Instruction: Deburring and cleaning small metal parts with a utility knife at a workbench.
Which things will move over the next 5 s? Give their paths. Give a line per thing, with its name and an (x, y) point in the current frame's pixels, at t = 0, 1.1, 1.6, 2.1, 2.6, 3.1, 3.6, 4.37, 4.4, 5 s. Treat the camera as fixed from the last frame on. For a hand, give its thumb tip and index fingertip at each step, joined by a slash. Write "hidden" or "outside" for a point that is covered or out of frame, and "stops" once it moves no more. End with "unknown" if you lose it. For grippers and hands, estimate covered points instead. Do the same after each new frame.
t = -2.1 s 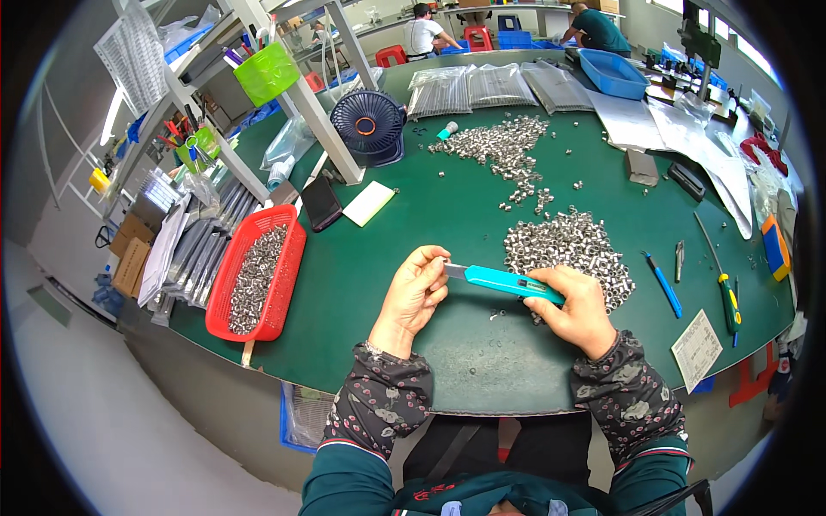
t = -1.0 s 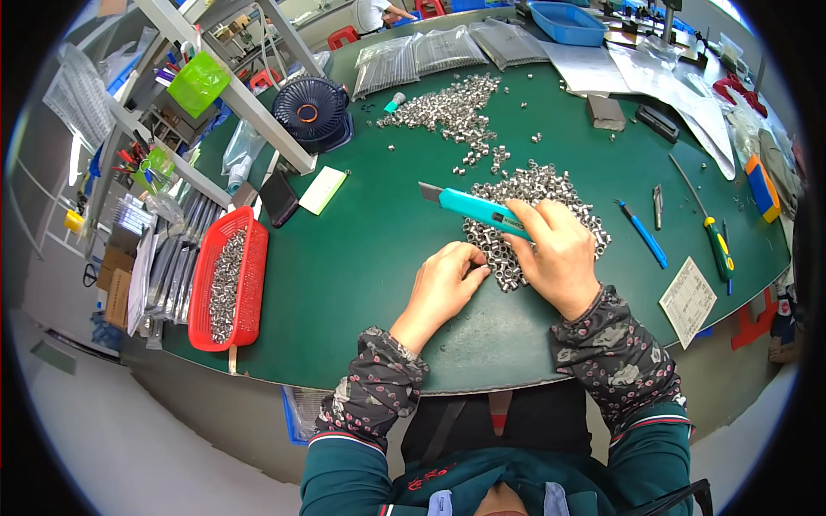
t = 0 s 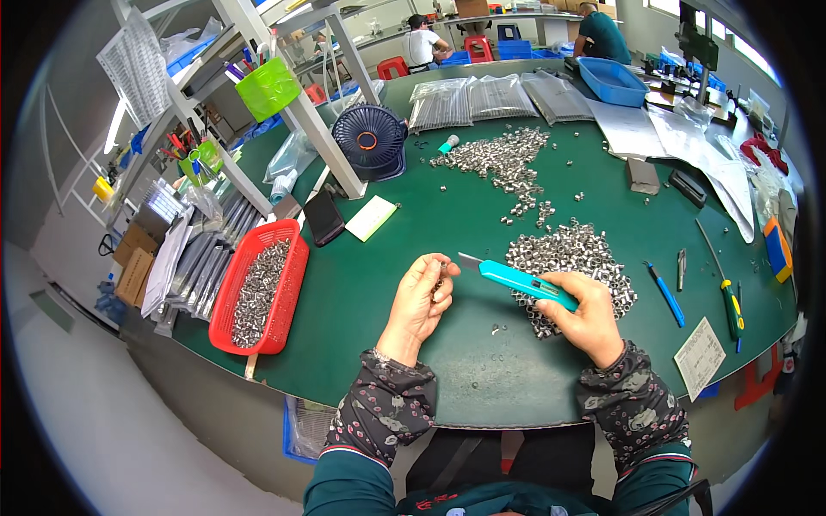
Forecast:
teal utility knife: (520, 280) (509, 293) (508, 294) (508, 295) (507, 297) (507, 300) (513, 297) stops
small metal part: (448, 264) (450, 273) (449, 275) (447, 277) (448, 278) (447, 288) (455, 298) (447, 269) (447, 268) (450, 276)
left hand: (436, 262)/(447, 258) (439, 264)/(450, 271) (439, 262)/(451, 274) (437, 260)/(450, 279) (439, 259)/(447, 282) (446, 270)/(441, 295) (457, 281)/(442, 303) (436, 264)/(443, 264) (436, 265)/(442, 263) (440, 270)/(447, 270)

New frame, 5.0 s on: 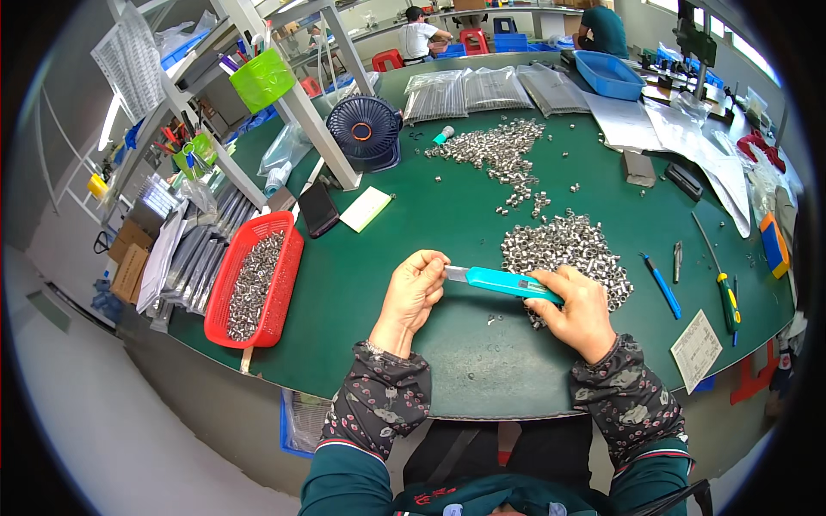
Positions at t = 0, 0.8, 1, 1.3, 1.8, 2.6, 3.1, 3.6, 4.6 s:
teal utility knife: (505, 283) (506, 284) (507, 274) (509, 280) (501, 281) (512, 265) (505, 277) (514, 255) (528, 241)
small metal part: (445, 266) (428, 250) (429, 251) (432, 252) (435, 253) (439, 253) (440, 253) (439, 258) hidden
left hand: (436, 260)/(443, 261) (419, 248)/(428, 250) (418, 247)/(427, 248) (422, 249)/(430, 248) (425, 252)/(432, 251) (428, 251)/(438, 254) (433, 254)/(438, 246) (432, 254)/(437, 251) (483, 272)/(483, 274)
right hand: (530, 304)/(536, 279) (545, 294)/(525, 268) (553, 290)/(533, 263) (540, 298)/(531, 271) (524, 308)/(525, 283) (536, 296)/(539, 266) (530, 302)/(530, 277) (541, 289)/(547, 259) (550, 276)/(557, 248)

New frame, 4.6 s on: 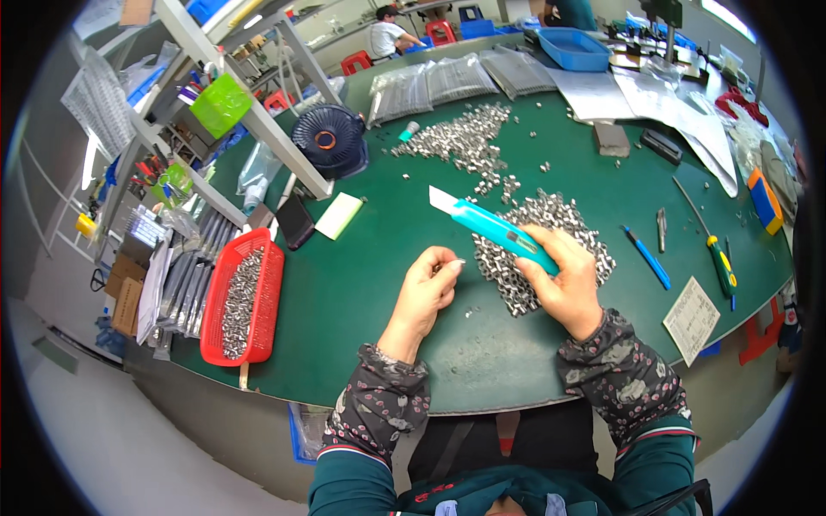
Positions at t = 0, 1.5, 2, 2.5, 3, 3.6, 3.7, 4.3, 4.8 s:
teal utility knife: (494, 228) (479, 268) (478, 270) (475, 274) (475, 274) (477, 264) (478, 262) (478, 266) (483, 249)
small metal part: (461, 262) (417, 254) (415, 257) (414, 261) (419, 273) (408, 253) stops
left hand: (456, 264)/(457, 266) (403, 246)/(414, 252) (403, 243)/(413, 258) (406, 245)/(413, 265) (418, 256)/(413, 277) (396, 242)/(408, 261) (392, 243)/(409, 252) (398, 245)/(409, 250) (405, 245)/(417, 258)
right hand: (522, 261)/(526, 232) (509, 287)/(509, 261) (510, 287)/(509, 262) (509, 290)/(506, 264) (517, 288)/(510, 256) (519, 278)/(513, 250) (516, 279)/(513, 251) (509, 287)/(509, 260) (513, 278)/(516, 252)

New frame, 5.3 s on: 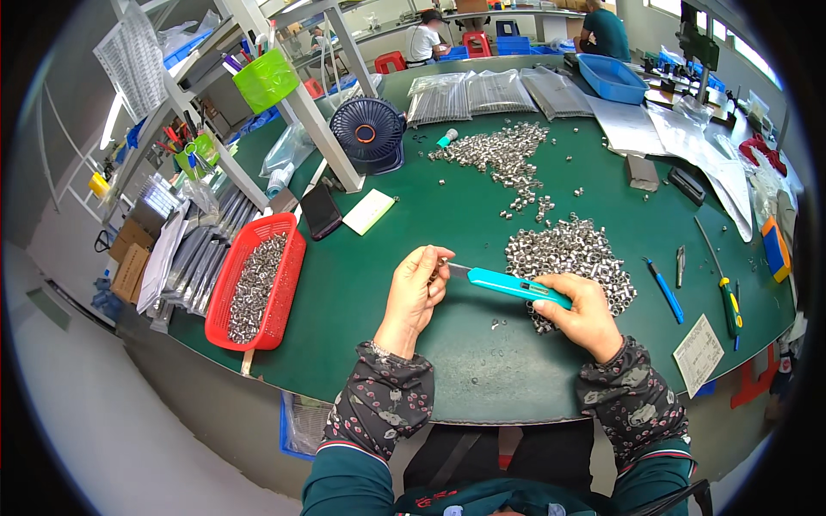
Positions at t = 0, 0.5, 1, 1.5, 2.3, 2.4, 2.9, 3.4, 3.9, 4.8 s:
teal utility knife: (510, 284) (520, 262) (513, 277) (512, 282) (512, 283) (512, 282) (511, 281) (514, 273) (509, 284) (535, 242)
left hand: (432, 247)/(446, 256) (428, 247)/(446, 258) (438, 253)/(443, 249) (444, 255)/(447, 252) (443, 256)/(445, 252) (446, 258)/(447, 253) (441, 256)/(443, 250) (440, 256)/(447, 256) (437, 256)/(447, 261) (514, 300)/(515, 292)
right hand: (536, 308)/(538, 284) (545, 293)/(553, 266) (537, 302)/(540, 278) (536, 305)/(535, 291) (536, 307)/(534, 290) (537, 306)/(540, 284) (535, 303)/(535, 288) (540, 298)/(545, 274) (536, 309)/(538, 286) (555, 277)/(566, 250)

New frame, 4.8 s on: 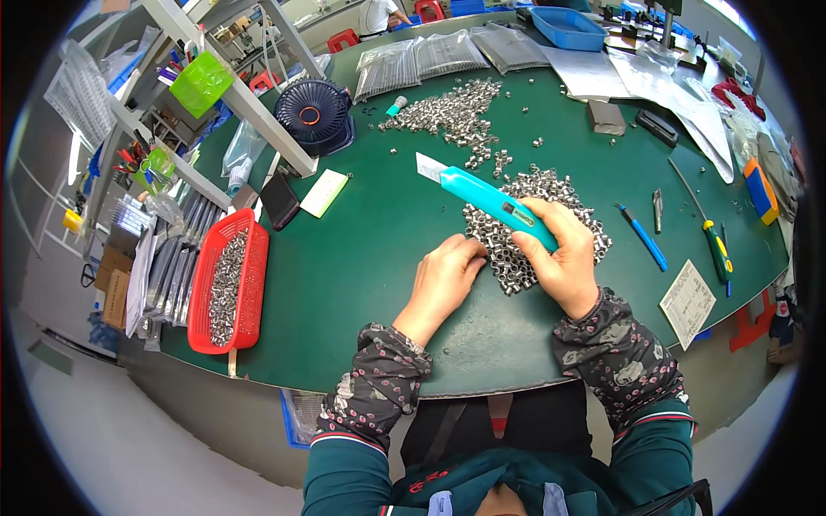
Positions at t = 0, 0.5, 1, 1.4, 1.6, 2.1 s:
teal utility knife: (488, 199) (486, 199) (476, 228) (472, 244) stops
left hand: (481, 262)/(481, 254) (475, 258)/(472, 252) (393, 221)/(402, 221) (390, 220)/(402, 222) (394, 220)/(405, 224) (395, 222)/(405, 230)
right hand: (515, 234)/(524, 203) (514, 234)/(520, 204) (508, 252)/(510, 226) (501, 265)/(500, 243) (502, 265)/(501, 243) (504, 262)/(504, 237)

